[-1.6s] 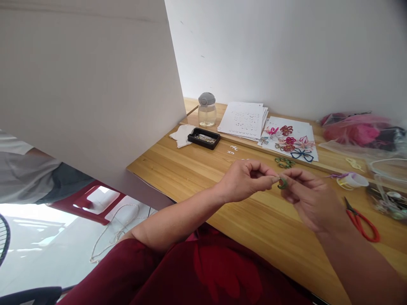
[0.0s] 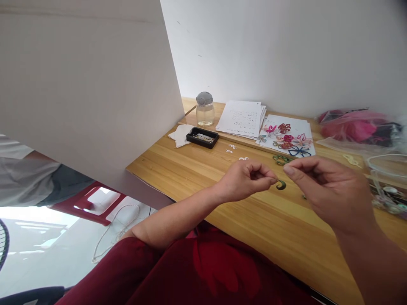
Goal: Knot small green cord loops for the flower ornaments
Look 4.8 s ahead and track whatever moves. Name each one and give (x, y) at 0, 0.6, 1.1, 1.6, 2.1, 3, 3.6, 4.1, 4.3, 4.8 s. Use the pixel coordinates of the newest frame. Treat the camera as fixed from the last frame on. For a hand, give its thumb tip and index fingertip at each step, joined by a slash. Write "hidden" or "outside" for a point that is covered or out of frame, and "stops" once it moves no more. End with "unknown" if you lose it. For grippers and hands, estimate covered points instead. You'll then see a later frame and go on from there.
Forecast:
small green cord loop: (281, 185) (270, 175) (282, 182) (273, 177) (279, 180) (284, 184) (276, 177) (283, 183) stops
left hand: (289, 187)/(273, 183) (270, 173)/(264, 173) (289, 181)/(272, 180) (273, 176)/(266, 177) (285, 180)/(272, 179) (292, 189)/(275, 183) (278, 175)/(268, 175) (293, 180)/(275, 180) stops
right hand: (284, 165)/(286, 169) (266, 186)/(267, 190) (273, 173)/(276, 174) (276, 182)/(275, 184) (273, 180)/(274, 181) (279, 174)/(281, 177) (277, 185)/(275, 183) (281, 172)/(282, 171) stops

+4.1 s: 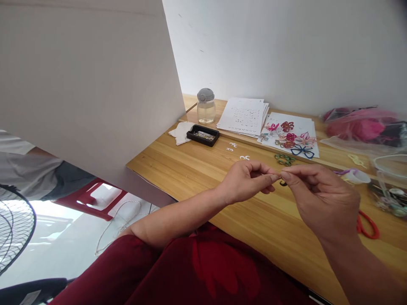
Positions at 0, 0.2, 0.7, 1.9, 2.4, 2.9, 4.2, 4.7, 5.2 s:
small green cord loop: (284, 182) (284, 181) (282, 182) (276, 175) (286, 184) (282, 183) (285, 185) stops
left hand: (294, 179)/(275, 179) (294, 179)/(275, 177) (293, 179)/(275, 178) (279, 176)/(267, 174) (294, 188)/(275, 181) (293, 185)/(271, 179) (296, 189)/(274, 182) (296, 187)/(274, 183) (299, 192)/(276, 184)
right hand: (282, 171)/(283, 170) (283, 169)/(285, 171) (282, 171)/(282, 171) (270, 191)/(273, 194) (275, 173)/(277, 173) (289, 176)/(289, 177) (280, 167)/(285, 170) (282, 170)/(282, 171) (276, 169)/(282, 172)

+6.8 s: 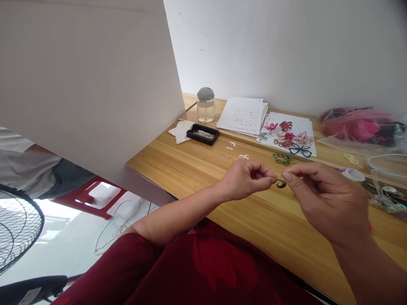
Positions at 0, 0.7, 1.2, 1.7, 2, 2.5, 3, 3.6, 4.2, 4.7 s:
small green cord loop: (282, 183) (282, 185) (287, 184) (282, 181) (290, 188) (280, 176) (291, 175) (300, 183) (286, 170) (298, 178)
left hand: (290, 187)/(272, 181) (291, 186)/(273, 182) (295, 189)/(276, 181) (286, 183)/(272, 178) (298, 194)/(279, 184) (283, 175)/(270, 172) (300, 177)/(280, 173) (304, 187)/(287, 180) (285, 170)/(275, 169) (302, 182)/(286, 176)
right hand: (284, 175)/(284, 174) (282, 172)/(281, 174) (280, 175)/(281, 177) (285, 186)/(284, 186) (280, 169)/(282, 171) (283, 184)/(282, 185) (280, 168)/(281, 171) (295, 162)/(295, 166) (276, 186)/(277, 192) (286, 159)/(290, 163)

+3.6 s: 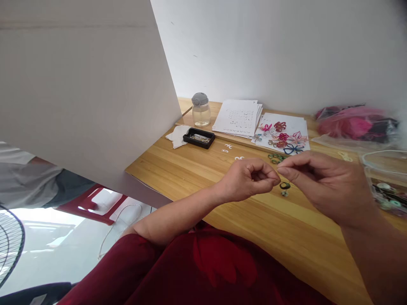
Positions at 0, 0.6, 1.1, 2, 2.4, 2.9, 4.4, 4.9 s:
small green cord loop: (285, 186) (273, 172) (285, 180) (281, 177) (272, 169) (281, 177) (274, 172) (276, 170)
left hand: (288, 189)/(274, 182) (273, 172)/(265, 171) (286, 184)/(273, 178) (286, 180)/(270, 175) (278, 168)/(264, 168) (287, 180)/(270, 174) (279, 172)/(265, 171) (279, 166)/(265, 169)
right hand: (280, 165)/(280, 169) (264, 188)/(266, 194) (273, 162)/(278, 166) (274, 160)/(276, 162) (275, 184)/(274, 185) (277, 162)/(278, 163) (285, 168)/(283, 168) (267, 173)/(271, 179)

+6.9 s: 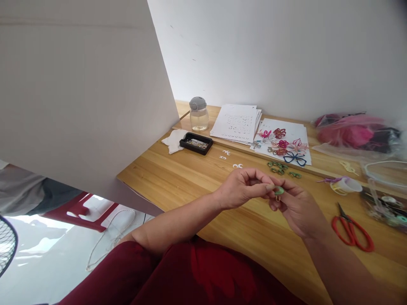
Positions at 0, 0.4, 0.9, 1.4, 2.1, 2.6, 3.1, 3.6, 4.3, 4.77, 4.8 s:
small green cord loop: (279, 191) (271, 182) (263, 187) (267, 197) (268, 198) (265, 192) (265, 189) (264, 186) (257, 177) (261, 182) (261, 183)
left hand: (283, 187)/(270, 190) (272, 182)/(262, 181) (267, 184)/(258, 186) (267, 192)/(261, 194) (267, 195)/(262, 197) (263, 194)/(261, 196) (262, 194)/(263, 195) (264, 186)/(258, 189) (258, 174)/(253, 180) (260, 178)/(255, 184) (261, 179)/(256, 185)
right hand: (269, 187)/(269, 189) (269, 185)/(271, 184) (264, 190)/(264, 182) (267, 191)/(264, 191) (260, 194)/(261, 194) (267, 187)/(265, 200) (265, 189)/(266, 197) (265, 191)/(264, 186) (260, 193)/(262, 201) stops

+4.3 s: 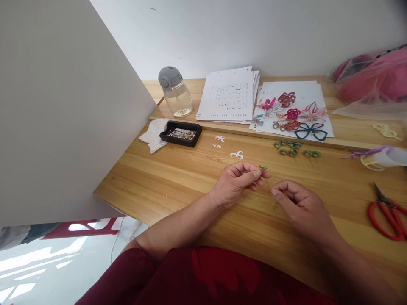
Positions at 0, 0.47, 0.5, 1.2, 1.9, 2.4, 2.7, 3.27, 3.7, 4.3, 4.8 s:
small green cord loop: (263, 169) (270, 177) (270, 178) (278, 187) (272, 186) (274, 187) (274, 188) (273, 182) (272, 180) (272, 180) (275, 183)
left hand: (267, 171)/(258, 175) (271, 178)/(263, 182) (272, 180)/(264, 183) (272, 193)/(268, 192) (264, 187)/(263, 188) (279, 189)/(267, 187) (280, 193)/(266, 190) (273, 183)/(263, 183) (275, 182)/(263, 183) (274, 181)/(264, 184) (279, 187)/(266, 186)
right hand: (269, 189)/(272, 198) (266, 190)/(268, 198) (266, 190)/(268, 198) (276, 189)/(276, 185) (273, 186)/(274, 189) (273, 185)/(274, 190) (274, 184)/(274, 192) (271, 186)/(269, 187) (271, 186)/(274, 183) (269, 186)/(268, 184) (271, 189)/(272, 191)

